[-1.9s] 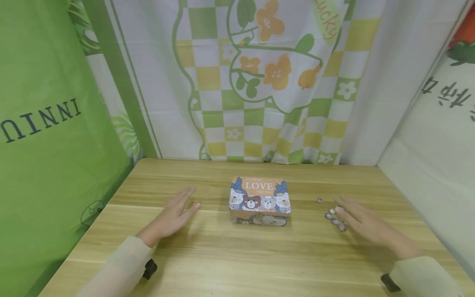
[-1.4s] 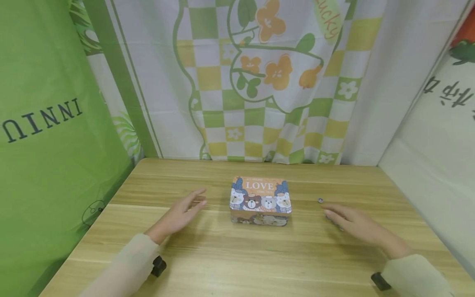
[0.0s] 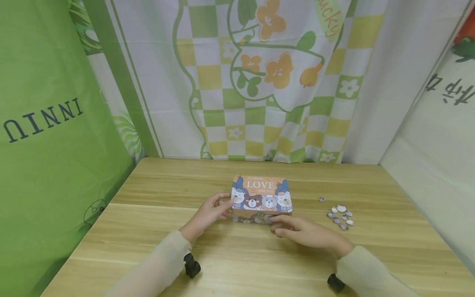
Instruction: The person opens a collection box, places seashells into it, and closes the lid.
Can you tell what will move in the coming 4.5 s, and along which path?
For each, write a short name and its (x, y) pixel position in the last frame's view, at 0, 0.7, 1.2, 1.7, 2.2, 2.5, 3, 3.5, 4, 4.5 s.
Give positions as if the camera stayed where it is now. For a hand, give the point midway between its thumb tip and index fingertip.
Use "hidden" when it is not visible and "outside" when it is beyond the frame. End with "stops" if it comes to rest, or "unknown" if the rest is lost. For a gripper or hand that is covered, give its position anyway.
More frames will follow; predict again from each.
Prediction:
left hand: (236, 197) (236, 198) (236, 197) (235, 196) (234, 192) (237, 190) (238, 186) (237, 180) (237, 172) (237, 165)
right hand: (276, 223) (269, 226) (264, 225) (263, 222) (264, 217) (265, 215) (280, 207) (296, 190) (294, 182) (292, 177)

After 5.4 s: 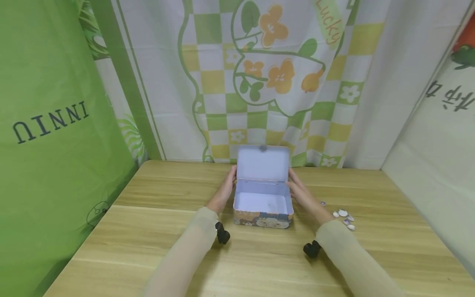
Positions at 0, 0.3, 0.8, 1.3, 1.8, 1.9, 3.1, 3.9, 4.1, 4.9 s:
left hand: (242, 165) (242, 167) (241, 169) (240, 170) (240, 174) (241, 177) (247, 194) (246, 194) unknown
right hand: (291, 173) (289, 174) (287, 176) (292, 178) (296, 181) (297, 182) (320, 192) (322, 201) stops

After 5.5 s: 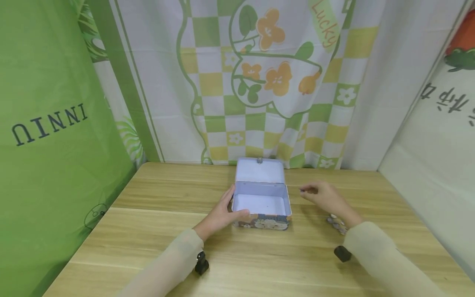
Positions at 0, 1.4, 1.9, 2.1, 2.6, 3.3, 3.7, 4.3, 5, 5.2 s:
small purple seashell: (303, 191) (251, 195) (246, 198) (245, 198) (248, 201) (252, 208) stops
right hand: (301, 191) (252, 196) (247, 199) (246, 199) (248, 198) (263, 195) (280, 192) (312, 193) (336, 209) (337, 212)

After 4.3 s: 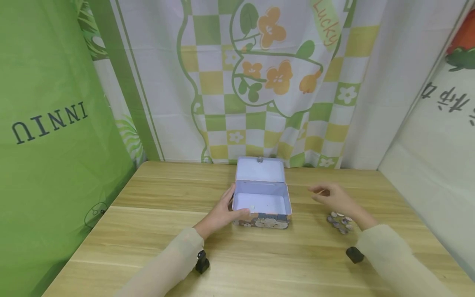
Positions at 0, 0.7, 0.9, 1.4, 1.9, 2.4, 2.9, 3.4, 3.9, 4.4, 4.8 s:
larger white seashell: (341, 212) (340, 212) (340, 212) (340, 212) (338, 207) (331, 196) (316, 192) (293, 191) (272, 192) (262, 195) (259, 198)
right hand: (312, 192) (336, 208) (337, 211) (338, 212) (336, 207) (328, 195) (314, 191) (292, 190) (272, 192) (260, 194) (257, 195)

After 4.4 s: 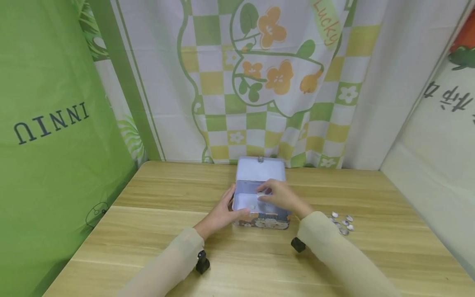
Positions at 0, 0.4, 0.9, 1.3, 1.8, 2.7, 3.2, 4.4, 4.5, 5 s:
right hand: (261, 194) (258, 195) (258, 194) (260, 193) (272, 193) (305, 197) (325, 203) (333, 213) stops

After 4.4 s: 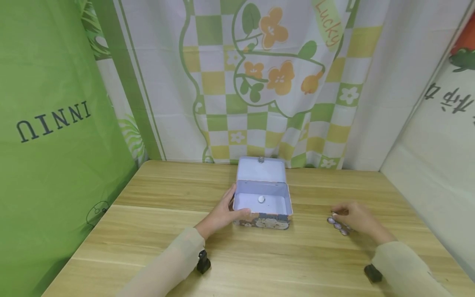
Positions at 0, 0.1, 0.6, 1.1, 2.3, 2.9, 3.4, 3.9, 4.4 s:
small white seashell: (335, 214) (335, 214) (335, 214) (334, 210) (306, 195) (283, 193) (278, 191) (277, 190) hidden
right hand: (333, 214) (333, 214) (333, 214) (333, 210) (305, 194) (284, 193) (278, 190) stops

